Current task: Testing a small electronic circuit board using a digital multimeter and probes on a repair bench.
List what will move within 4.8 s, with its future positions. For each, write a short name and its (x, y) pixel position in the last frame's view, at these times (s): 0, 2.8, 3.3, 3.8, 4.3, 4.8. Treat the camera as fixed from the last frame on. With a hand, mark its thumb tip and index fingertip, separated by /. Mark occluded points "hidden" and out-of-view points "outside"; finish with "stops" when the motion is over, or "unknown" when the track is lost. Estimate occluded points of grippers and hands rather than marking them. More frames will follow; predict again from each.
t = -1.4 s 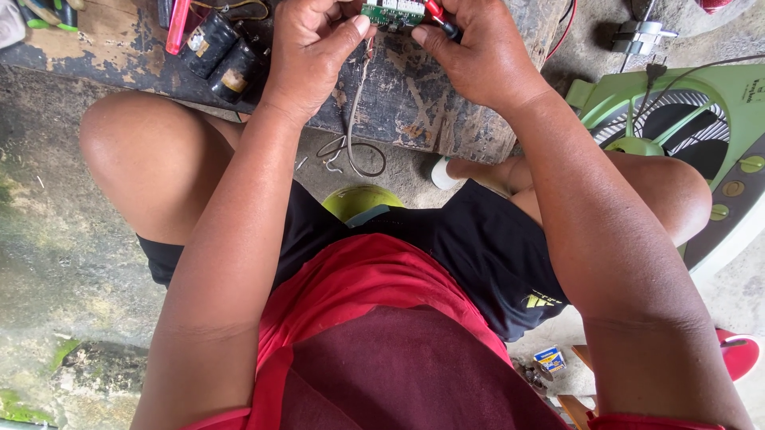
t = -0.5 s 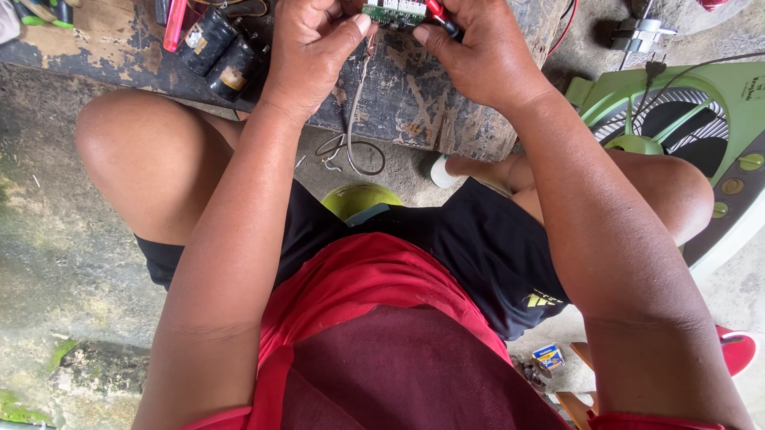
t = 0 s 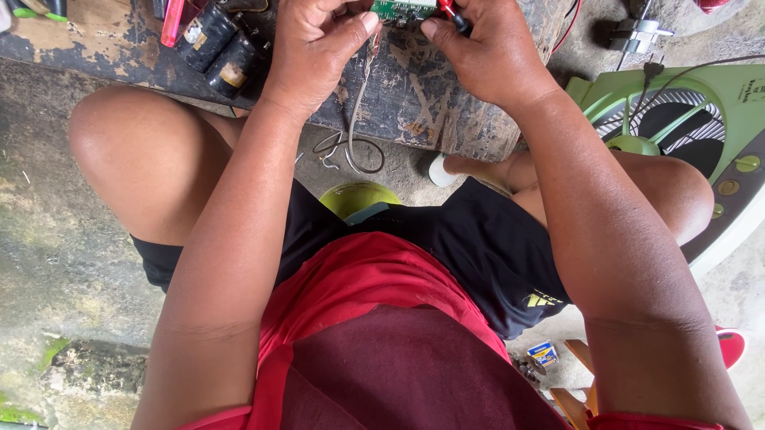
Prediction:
small green circuit board: (404, 8) hidden hidden hidden outside outside
red multimeter probe: (446, 5) hidden (423, 30) (427, 40) (422, 45) (409, 31)
black multimeter probe: (460, 23) hidden (438, 41) (451, 48) (445, 66) (427, 50)
left hand: (376, 17)/(380, 14) (370, 11)/(353, 36) (370, 6)/(345, 37) (382, 19)/(377, 22) (389, 15)/outside (393, 19)/outside

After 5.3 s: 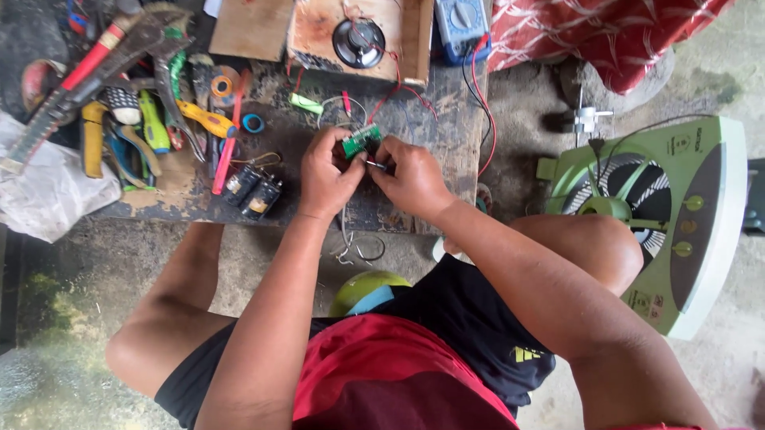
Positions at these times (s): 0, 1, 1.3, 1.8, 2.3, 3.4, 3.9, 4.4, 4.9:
red multimeter probe: (377, 168) (387, 188) (388, 185) (387, 186) (385, 187) (381, 187) (380, 182) stops
black multimeter probe: (387, 170) (393, 162) (392, 158) (392, 157) (395, 160) (389, 160) (394, 159) (411, 142) (403, 147)
right hand: (372, 168)/(379, 162) (371, 166)/(385, 167) (373, 160)/(387, 164) (372, 161)/(381, 162) (372, 163)/(384, 165) (363, 162)/(379, 162) (379, 163)/(379, 151) (399, 147)/(415, 123) (391, 149)/(388, 136)

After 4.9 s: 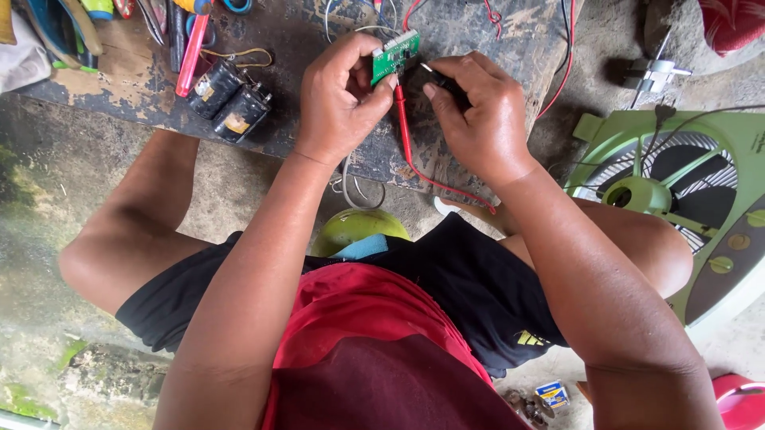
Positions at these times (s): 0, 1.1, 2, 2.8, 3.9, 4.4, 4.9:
black multimeter probe: (448, 84) (448, 102) (453, 85) stops
right hand: (430, 83)/(431, 62) (434, 102)/(430, 74) (424, 79)/(428, 71) (424, 80)/(425, 73) (424, 80)/(426, 79) stops

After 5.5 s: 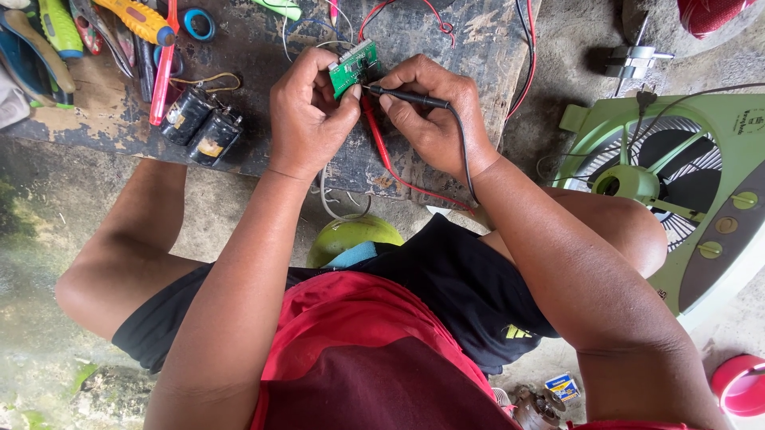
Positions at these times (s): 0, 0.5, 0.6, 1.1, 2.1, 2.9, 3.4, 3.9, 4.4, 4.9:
right hand: (384, 95)/(383, 93) (394, 86)/(399, 81) stops

